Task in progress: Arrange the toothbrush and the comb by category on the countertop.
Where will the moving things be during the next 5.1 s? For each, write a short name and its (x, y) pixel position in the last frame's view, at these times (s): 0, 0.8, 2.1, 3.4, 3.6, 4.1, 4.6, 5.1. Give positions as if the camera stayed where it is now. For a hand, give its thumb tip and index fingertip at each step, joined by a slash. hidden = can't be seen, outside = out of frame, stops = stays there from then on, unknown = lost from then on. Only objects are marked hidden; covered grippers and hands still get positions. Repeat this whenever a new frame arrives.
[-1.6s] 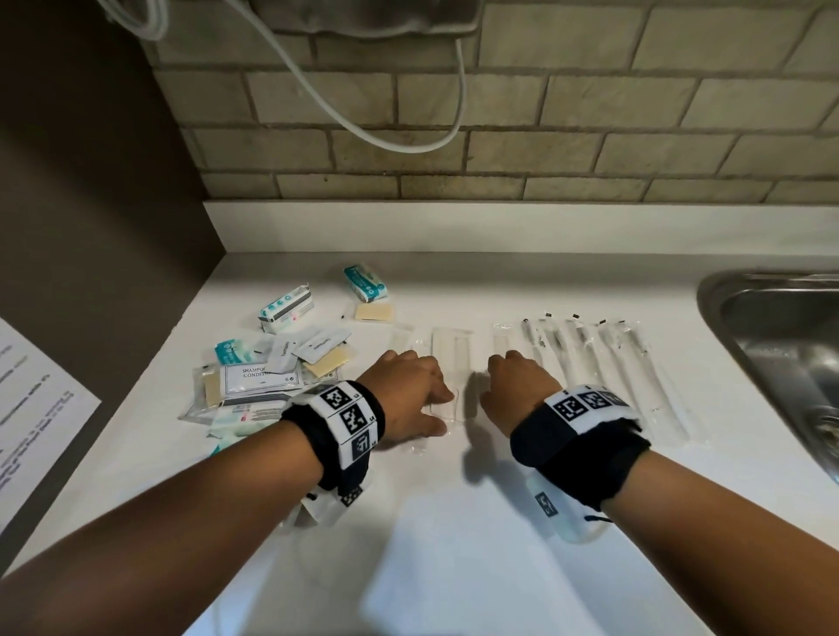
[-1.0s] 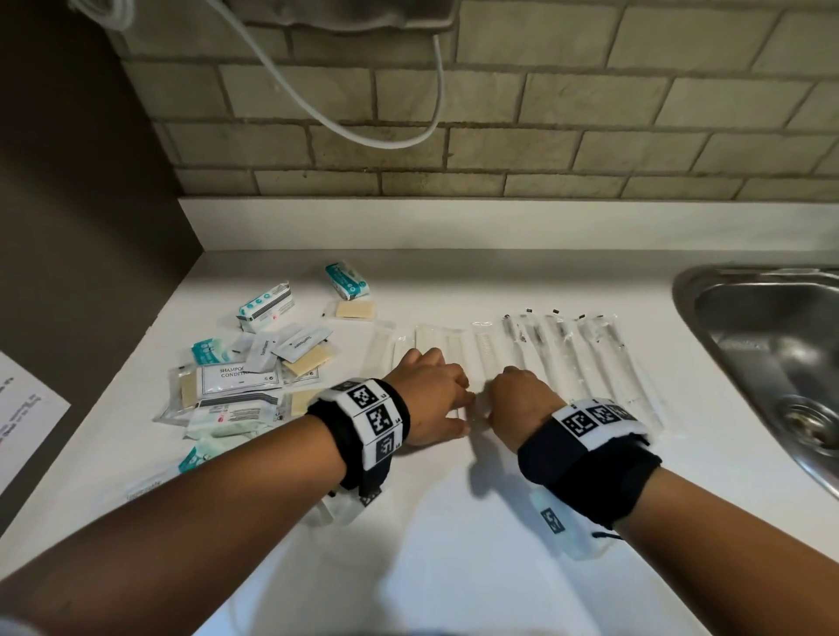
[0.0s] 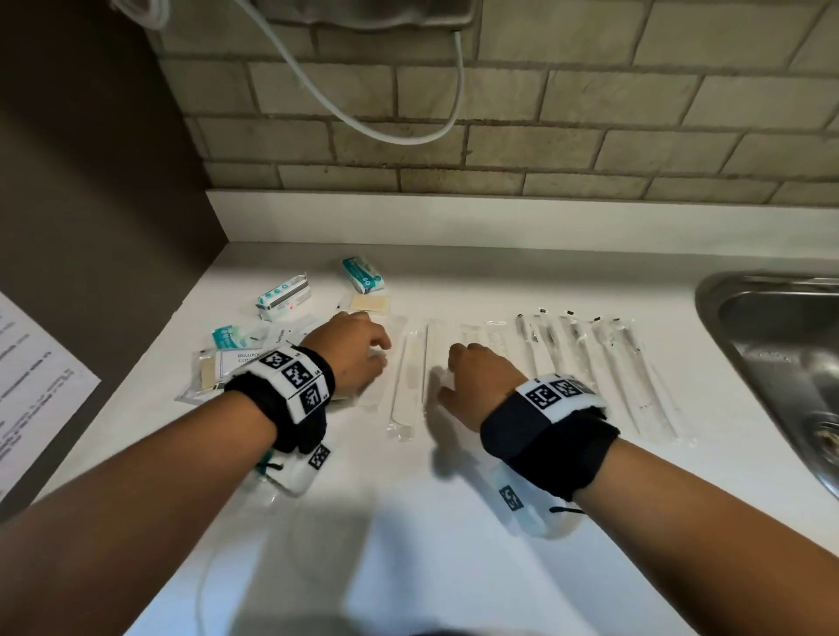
white comb in clear wrapper: (409, 376) (407, 339) (420, 365) stops
white comb in clear wrapper: (389, 348) (382, 341) (387, 336) (395, 367) stops
left hand: (387, 355)/(391, 346) (387, 382)/(385, 361) (401, 379)/(395, 371) (495, 440)/(493, 400) (496, 442)/(494, 403) (512, 435)/(513, 396) (520, 432)/(525, 400) (488, 427)/(488, 401)
right hand: (442, 382)/(454, 363) (421, 380)/(443, 360) (435, 388)/(437, 367) (508, 449)/(508, 415) (499, 447)/(509, 404) (507, 437)/(519, 386) (534, 429)/(533, 384) (506, 441)/(505, 400)

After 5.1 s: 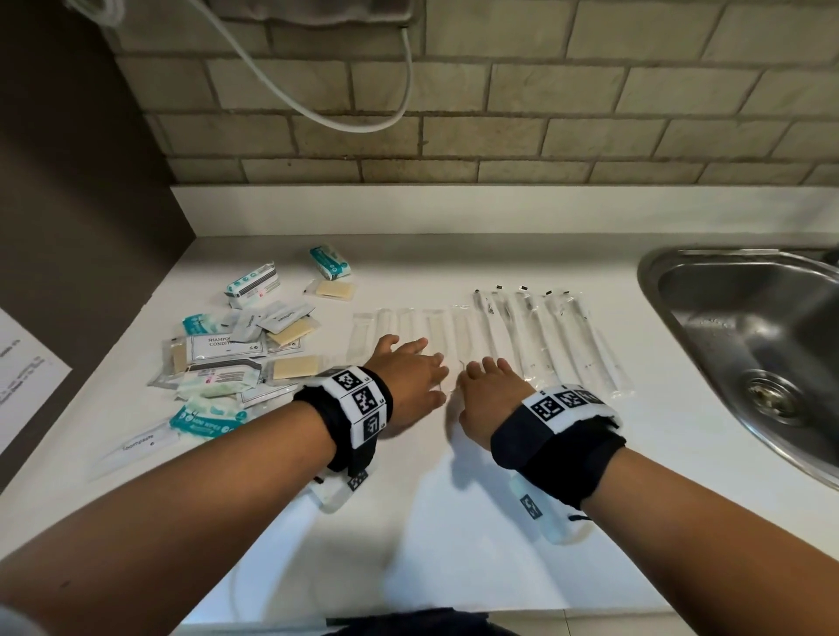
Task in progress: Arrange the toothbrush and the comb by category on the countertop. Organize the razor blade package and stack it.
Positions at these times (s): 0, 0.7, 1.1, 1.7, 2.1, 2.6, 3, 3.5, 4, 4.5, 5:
stack of white razor blade sachets: (224, 348) (224, 348) (224, 348) (224, 348) (224, 348) (224, 348) (224, 348) (224, 348) (224, 348) (224, 348) (233, 331)
left hand: (446, 389)/(448, 368) (445, 398)/(442, 378) (447, 396)/(442, 373) (444, 394)/(439, 367) (376, 372)/(380, 364) (387, 386)/(375, 380) (367, 362)/(370, 335) (363, 375)/(358, 353) (362, 373)/(357, 354) (229, 313)/(240, 299) (230, 347)/(222, 312)
right hand: (463, 402)/(464, 367) (464, 401)/(466, 376) (465, 399)/(471, 389) (457, 397)/(463, 378) (411, 387)/(406, 351) (411, 372)/(416, 368) (390, 371)/(391, 350) (382, 377)/(388, 366) (377, 377)/(384, 376) (303, 346)/(300, 316) (268, 389)/(264, 369)

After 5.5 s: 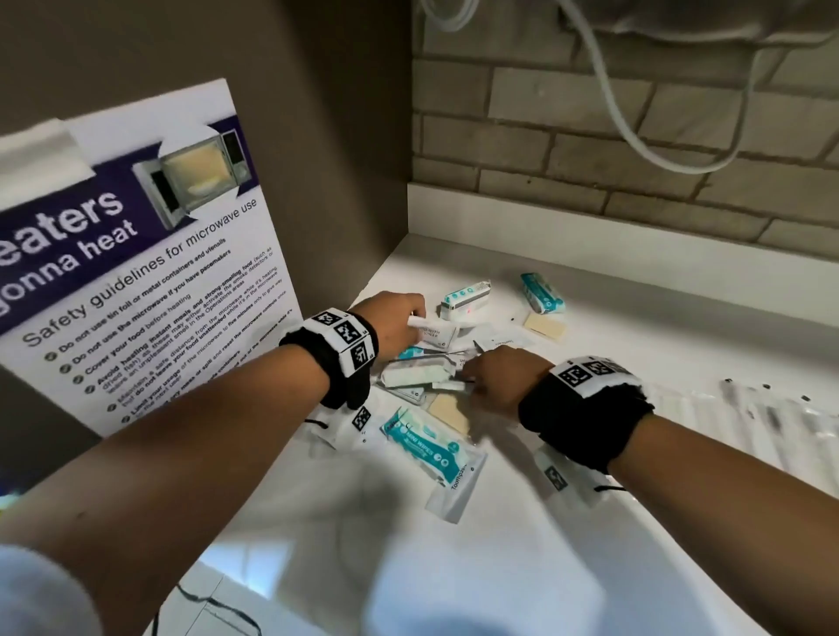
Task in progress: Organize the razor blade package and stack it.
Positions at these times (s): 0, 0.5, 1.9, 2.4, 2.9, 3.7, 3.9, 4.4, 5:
stack of white razor blade sachets: (434, 332) (410, 342) (424, 295) (390, 306) (360, 318) (398, 326) (432, 294) (427, 276) (424, 274)
pale green and white packet: (418, 372) (418, 372) (418, 372) (410, 376) hidden hidden hidden (405, 351) (405, 351)
left hand: (421, 334)/(420, 323) (406, 329)/(409, 319) (402, 275)/(408, 268) (372, 294)/(377, 282) (337, 306)/(345, 294) (372, 297)/(400, 295) (429, 252)/(441, 277) (417, 271)/(418, 247) (410, 268)/(413, 236)
right hand: (467, 390)/(458, 384) (477, 309)/(471, 299) (469, 370)/(462, 377) (438, 391)/(441, 391) (390, 376)/(401, 382) (413, 350)/(410, 334) (442, 318)/(456, 290) (468, 361)/(470, 359) (443, 389)/(434, 374)

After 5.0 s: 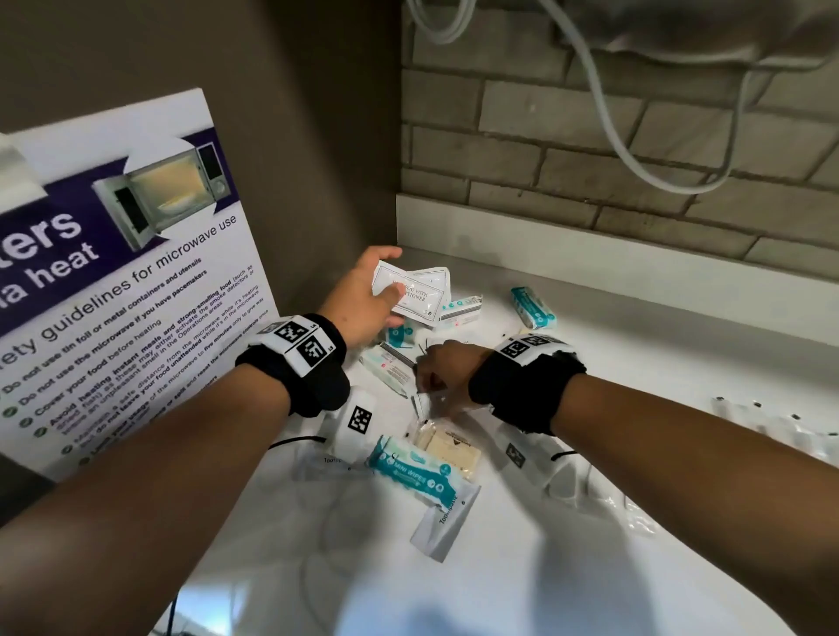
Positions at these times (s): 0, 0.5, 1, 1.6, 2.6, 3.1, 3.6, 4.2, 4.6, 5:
stack of white razor blade sachets: (414, 292) (402, 286) (430, 298) (451, 335) (560, 580) (558, 581) (566, 574) (563, 478) (518, 436) (446, 324)
left hand: (400, 285)/(403, 252) (386, 280)/(386, 246) (411, 284)/(429, 272) (452, 340)/(457, 323) (555, 612)/(549, 556) (541, 589)/(542, 563) (537, 575)/(533, 545) (540, 478)/(539, 444) (523, 427)/(522, 404) (438, 317)/(438, 296)
right hand: (433, 410)/(424, 394) (432, 331)/(446, 316) (443, 311)/(442, 301) (450, 360)/(473, 293) (570, 596)/(562, 550) (589, 609)/(586, 574) (591, 603)/(587, 571) (597, 499)/(578, 468) (544, 450)/(531, 432) (519, 374)/(507, 362)

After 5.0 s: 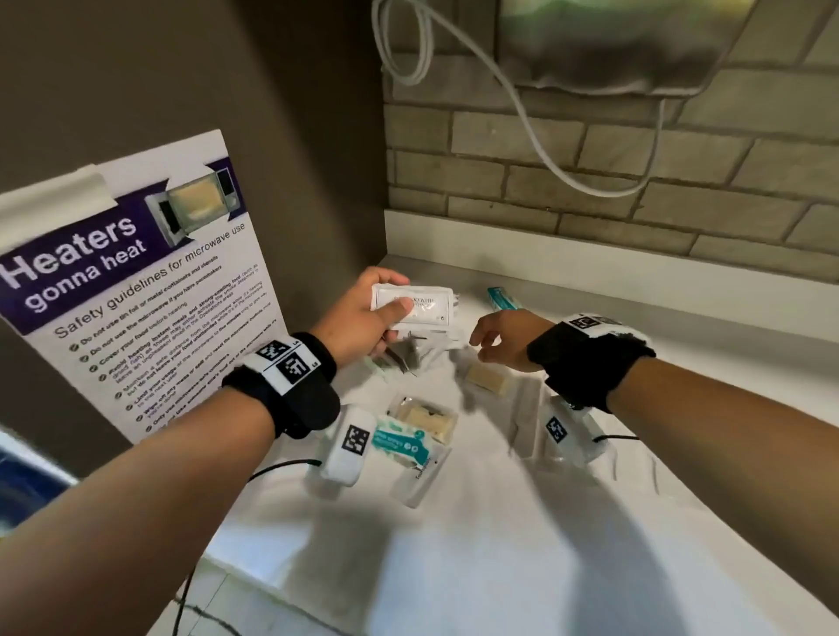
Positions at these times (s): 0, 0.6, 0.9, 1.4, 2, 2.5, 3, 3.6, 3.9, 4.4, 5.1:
stack of white razor blade sachets: (414, 307) (410, 281) (401, 284) (391, 299) (404, 300) (427, 309) (428, 294) (424, 290) (423, 285) (422, 276) (432, 287)
wrapped beige soap: (486, 378) (486, 378) (486, 378) (486, 378) (486, 378) (486, 378) (486, 378) (441, 393) stops
small teal wipes packet: (502, 299) (502, 299) (502, 299) (502, 299) (502, 299) (502, 299) (502, 299) (502, 299) (502, 299) (454, 311) (416, 325)
white and teal wipes packet: (436, 310) (436, 310) (436, 310) (436, 310) hidden hidden hidden hidden hidden (425, 305) (383, 321)
left hand: (406, 301)/(407, 285) (404, 275)/(406, 264) (394, 277)/(397, 267) (384, 291)/(385, 282) (380, 274)/(406, 296) (419, 308)/(421, 290) (419, 296)/(422, 278) (416, 291)/(419, 274) (415, 286)/(418, 269) (414, 275)/(416, 258) (422, 286)/(425, 270)
right hand: (480, 351)/(473, 343) (450, 341)/(451, 337) (454, 302)/(445, 293) (475, 262)/(466, 257) (430, 287)/(425, 287) (447, 291)/(445, 292) (478, 376)/(487, 328) (443, 389)/(436, 371) (448, 328)/(451, 324) (455, 318)/(455, 309) (445, 322)/(465, 248)

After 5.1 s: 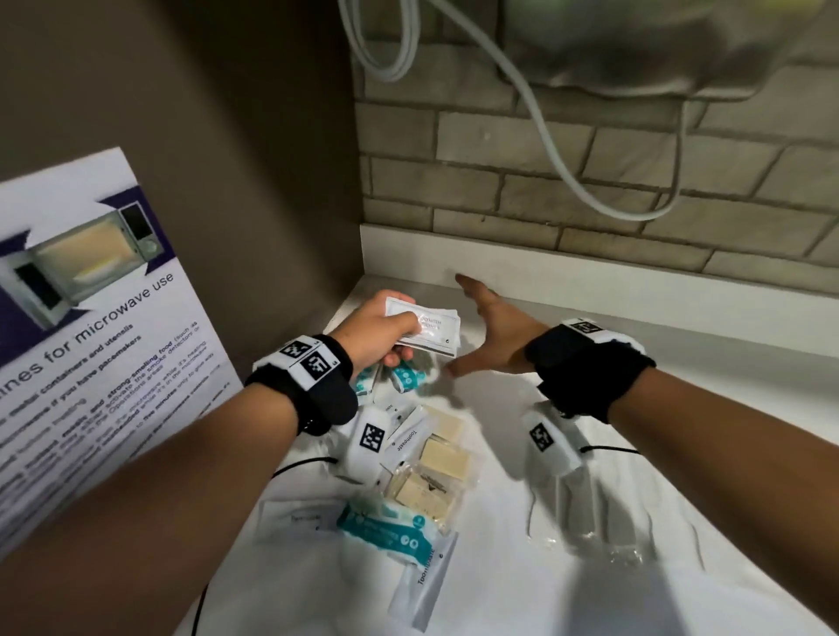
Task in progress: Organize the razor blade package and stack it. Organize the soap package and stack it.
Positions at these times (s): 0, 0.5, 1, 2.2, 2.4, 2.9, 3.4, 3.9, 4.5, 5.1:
stack of white razor blade sachets: (423, 327) (476, 338) (488, 353) (492, 361) (489, 359) (489, 383) stops
wrapped beige soap: (443, 424) (443, 424) (443, 424) (443, 424) (443, 424) (443, 424) (436, 431) (439, 438) (455, 405) (457, 405)
wrapped beige soap: (446, 458) (446, 458) (446, 458) (446, 458) (446, 458) (446, 458) (422, 479) (433, 493) (427, 485) (433, 489)
left hand: (412, 326)/(414, 305) (477, 343)/(470, 325) (475, 377)/(483, 345) (479, 388)/(484, 353) (477, 381)/(479, 331) (426, 488)/(423, 459) (417, 474)/(415, 457) (430, 515)/(409, 493) (413, 486)/(417, 464) (421, 502)/(422, 484)
right hand: (443, 372)/(460, 276) (489, 370)/(492, 338) (489, 388)/(500, 355) (503, 394)/(500, 369) (504, 391)/(498, 347) (449, 469)/(446, 416) (451, 459)/(457, 438) (447, 470)/(454, 439) (463, 439)/(471, 392) (469, 444)/(479, 405)

